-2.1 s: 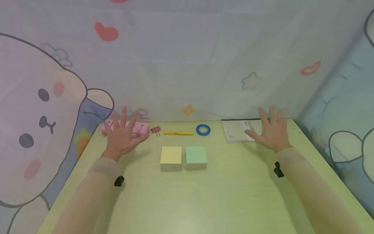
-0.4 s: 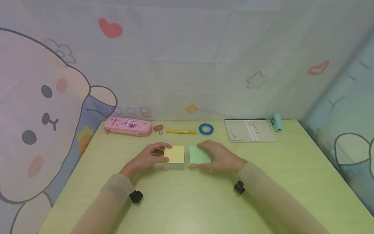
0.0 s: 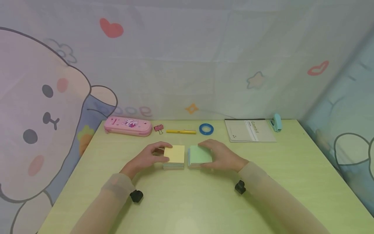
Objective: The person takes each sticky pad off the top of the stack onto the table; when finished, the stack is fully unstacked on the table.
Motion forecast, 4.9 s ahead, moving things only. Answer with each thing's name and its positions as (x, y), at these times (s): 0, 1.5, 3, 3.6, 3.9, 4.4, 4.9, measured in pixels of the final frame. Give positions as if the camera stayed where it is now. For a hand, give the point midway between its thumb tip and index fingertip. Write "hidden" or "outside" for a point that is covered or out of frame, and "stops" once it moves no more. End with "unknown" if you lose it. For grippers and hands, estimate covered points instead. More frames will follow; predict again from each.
green sticky note pad: (200, 154) (225, 159) (220, 159) stops
yellow sticky note pad: hidden (200, 156) (200, 156) (200, 156) (200, 156) (201, 156) (216, 150)
right hand: (198, 153) (220, 157) (213, 157) (203, 153) (199, 154) (200, 154) (213, 149)

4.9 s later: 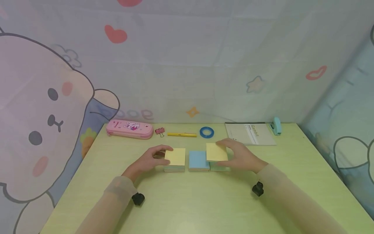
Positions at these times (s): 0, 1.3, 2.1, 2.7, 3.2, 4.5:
yellow sticky note pad: (217, 152) (241, 162) stops
blue sticky note pad: (199, 159) (199, 159) (199, 159) (199, 159) (199, 159) (223, 152)
right hand: (214, 151) (235, 159) (234, 159) (233, 157) (201, 155) (216, 151)

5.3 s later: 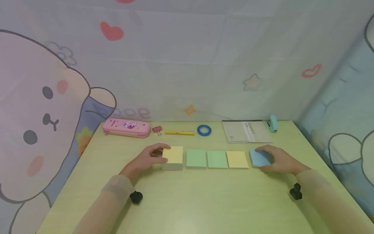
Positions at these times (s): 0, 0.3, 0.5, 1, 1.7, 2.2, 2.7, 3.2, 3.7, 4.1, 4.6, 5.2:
green sticky note pad: (196, 157) (196, 157) (196, 157) (196, 157) (196, 157) (196, 157) (196, 158) (197, 157) (219, 150) (253, 150) (278, 156) (282, 160)
right hand: (252, 157) (250, 157) (249, 157) (248, 157) (210, 149) (194, 157) (193, 156) (193, 155) (214, 149) (245, 148) (268, 155) (272, 158)

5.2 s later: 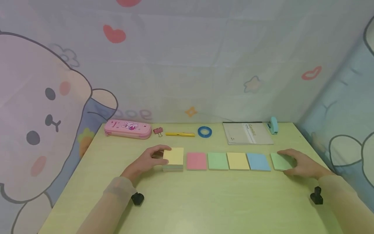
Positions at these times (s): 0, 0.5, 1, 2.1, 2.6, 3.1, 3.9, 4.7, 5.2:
yellow sticky note pad: (174, 156) (174, 156) (174, 156) (174, 156) (174, 156) (173, 155) (182, 150) (198, 181) (200, 183)
right hand: (272, 160) (268, 159) (267, 159) (218, 145) (178, 152) (173, 155) (182, 150) (197, 176) (201, 179)

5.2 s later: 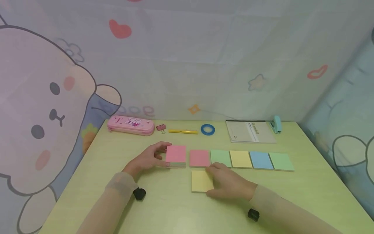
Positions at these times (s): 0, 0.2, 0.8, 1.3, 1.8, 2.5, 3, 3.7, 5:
pink sticky note pad: (176, 153) (176, 153) (176, 153) (176, 153) (176, 153) (176, 153) (178, 152) (203, 156) (228, 187)
right hand: (204, 177) (205, 176) (203, 175) (203, 170) (183, 150) (176, 152) (177, 150) (203, 154) (224, 186)

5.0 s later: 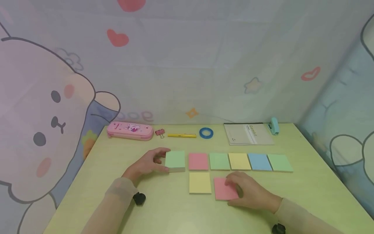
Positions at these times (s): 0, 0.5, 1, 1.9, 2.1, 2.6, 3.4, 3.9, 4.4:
pink sticky note pad: (226, 189) (225, 186) (223, 183) (222, 182) (223, 182) (221, 186) stops
right hand: (223, 188) (223, 183) (222, 180) (223, 179) (223, 180) (219, 170) (178, 155) (174, 158) (174, 157)

